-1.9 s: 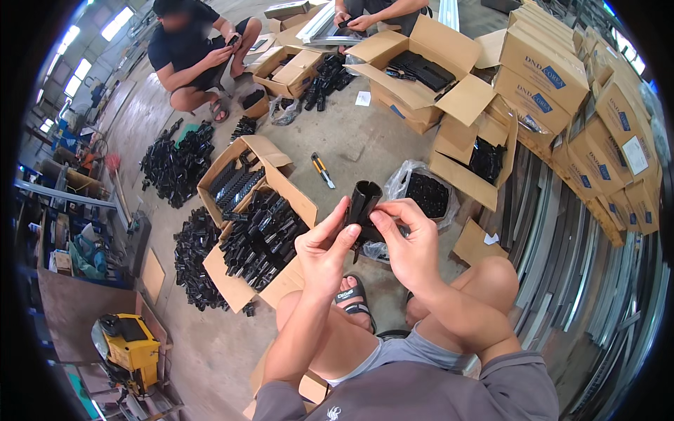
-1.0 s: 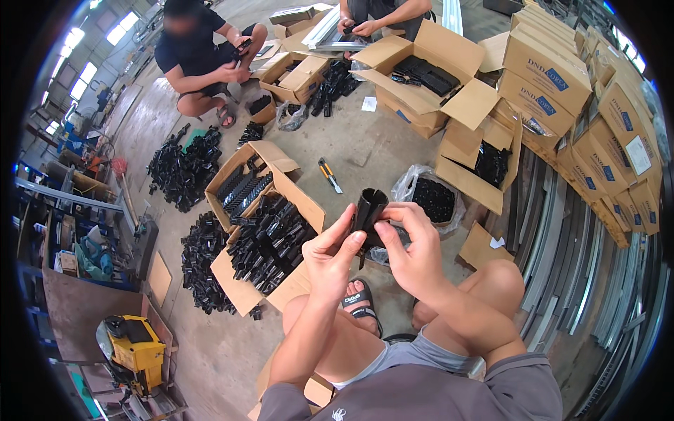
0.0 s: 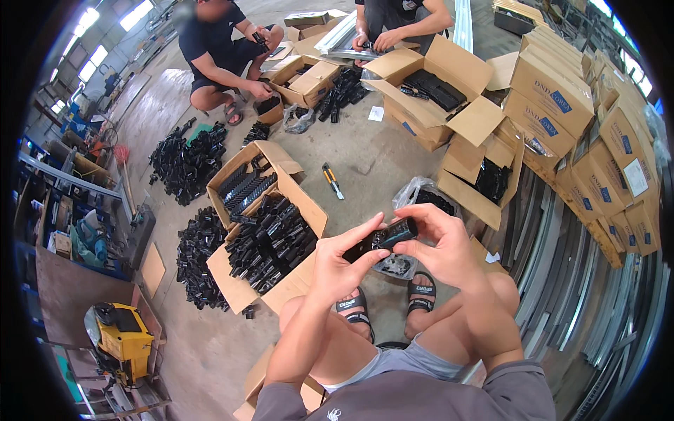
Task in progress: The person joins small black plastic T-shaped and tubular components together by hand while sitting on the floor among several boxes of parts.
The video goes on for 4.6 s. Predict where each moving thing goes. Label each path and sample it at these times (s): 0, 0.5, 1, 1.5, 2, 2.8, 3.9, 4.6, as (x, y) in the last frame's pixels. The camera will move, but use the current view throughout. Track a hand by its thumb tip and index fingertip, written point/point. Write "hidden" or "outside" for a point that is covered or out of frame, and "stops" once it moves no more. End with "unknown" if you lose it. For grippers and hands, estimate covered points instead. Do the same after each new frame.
black T-shaped tube connector: (381, 239) (393, 233) (398, 231) (395, 225) (388, 228) (383, 231) (359, 225) (335, 216)
left hand: (383, 254)/(381, 217) (394, 247)/(378, 209) (371, 223)/(394, 220) (385, 222)/(379, 206) (374, 229)/(365, 206) (378, 233)/(366, 209) (345, 225)/(340, 204) (316, 214)/(319, 197)
right hand: (397, 245)/(399, 212) (413, 237)/(413, 209) (414, 255)/(430, 230) (423, 242)/(427, 227) (419, 246)/(421, 230) (410, 251)/(409, 234) (437, 205)/(419, 208) (419, 219)/(421, 214)

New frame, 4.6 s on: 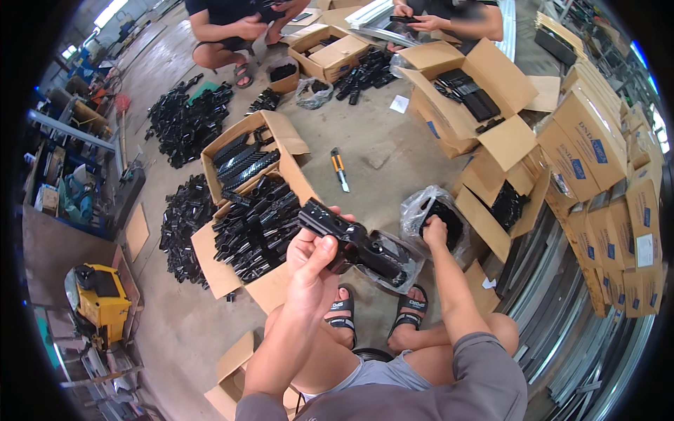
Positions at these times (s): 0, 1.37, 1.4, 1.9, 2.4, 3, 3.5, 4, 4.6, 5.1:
black T-shaped tube connector: (351, 241) (386, 276) (388, 276) (399, 277) (403, 277) (406, 278) (405, 251) (411, 264) (415, 265) (416, 267)
small black bolt: hidden (414, 275) (415, 275) (422, 285) (425, 285) (428, 282) hidden hidden hidden hidden
left hand: (330, 239)/(334, 210) (395, 293)/(395, 255) (396, 294)/(396, 257) (409, 298)/(410, 265) (412, 297)/(415, 263) (414, 294)/(416, 262) (406, 263)/(400, 236) (374, 246)/(393, 234) (405, 256)/(413, 239) (411, 269)/(412, 246)
right hand: (426, 227)/(429, 221) (422, 279)/(417, 268) (421, 280)/(417, 270) (427, 282)/(430, 276) (431, 278)/(432, 273) (430, 278)/(431, 271) (407, 262)/(413, 244) (427, 247)/(420, 244) (431, 249)/(424, 239) (434, 248)/(431, 244)

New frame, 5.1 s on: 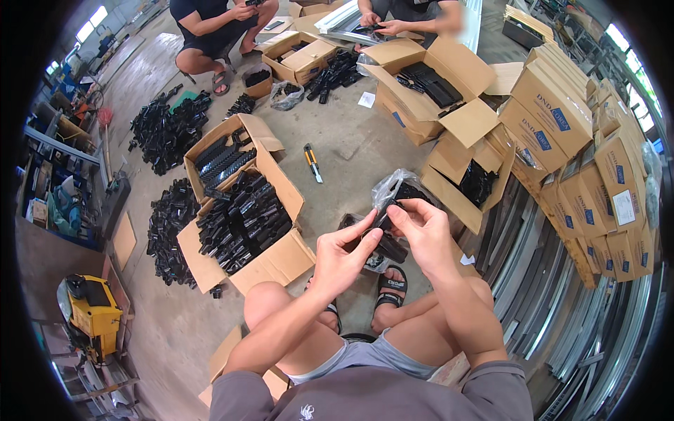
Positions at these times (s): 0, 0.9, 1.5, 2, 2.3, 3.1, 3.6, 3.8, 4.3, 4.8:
black T-shaped tube connector: (379, 229) (322, 209) (308, 197) (341, 210) (348, 212) stops
left hand: (375, 232)/(374, 212) (307, 196)/(320, 182) (293, 189)/(307, 173) (331, 215)/(329, 190) (340, 219)/(336, 194) (343, 218)/(337, 193) (340, 221)/(341, 200) stops
right hand: (393, 208)/(392, 208) (376, 250)/(375, 250) (375, 234)/(379, 229) (357, 221)/(360, 211) (358, 221)/(363, 211) (362, 221)/(364, 212) (360, 224)/(364, 217) (359, 225)/(363, 218) (359, 223)/(362, 218) (362, 221)/(365, 216)

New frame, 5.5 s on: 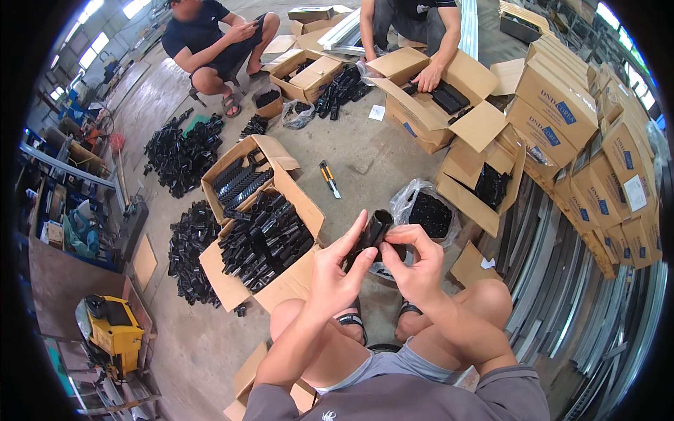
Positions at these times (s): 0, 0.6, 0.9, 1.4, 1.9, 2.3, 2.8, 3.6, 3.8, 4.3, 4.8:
black T-shaped tube connector: (372, 236) (371, 248) (376, 248) (372, 251) (382, 254) (384, 251) (385, 252) (376, 259) (372, 258) (372, 253) (377, 253)
left hand: (373, 253)/(363, 213) (373, 270)/(363, 232) (371, 271)/(363, 236) (365, 261)/(361, 229) (373, 257)/(375, 233) (379, 261)/(376, 229) (381, 259)/(377, 229) (373, 259)/(374, 235) (371, 254)/(373, 230) (369, 248)/(370, 228) (377, 252)/(374, 230)
right hand: (385, 246)/(390, 238) (381, 255)/(388, 245) (388, 254)/(392, 240) (416, 218)/(401, 221) (381, 251)/(383, 231) (382, 252)/(387, 232) (383, 251)/(390, 232) (445, 199)/(438, 196) (416, 234)/(406, 227) (400, 242)/(395, 227) (394, 251)/(395, 242)

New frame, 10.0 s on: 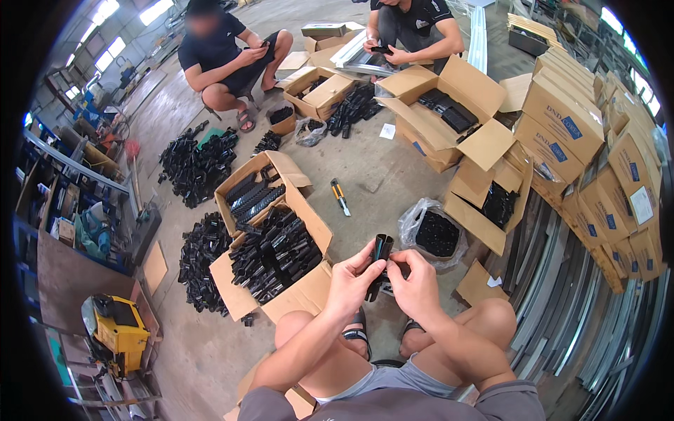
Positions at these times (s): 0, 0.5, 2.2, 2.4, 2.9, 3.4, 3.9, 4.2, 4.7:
left hand: (382, 262)/(378, 240) (376, 256)/(371, 237) (375, 255)/(369, 235) (370, 256)/(365, 238) (382, 270)/(382, 251) (377, 264)/(377, 248) (383, 280)/(380, 254) (380, 283)/(376, 253) (380, 284)/(383, 248)
right hand: (391, 263)/(393, 259) (389, 259)/(391, 254) (388, 257)/(393, 246) (384, 272)/(385, 257) (395, 271)/(392, 255) (398, 269)/(394, 258) (404, 266)/(402, 240) (399, 274)/(401, 240) (405, 262)/(408, 240)

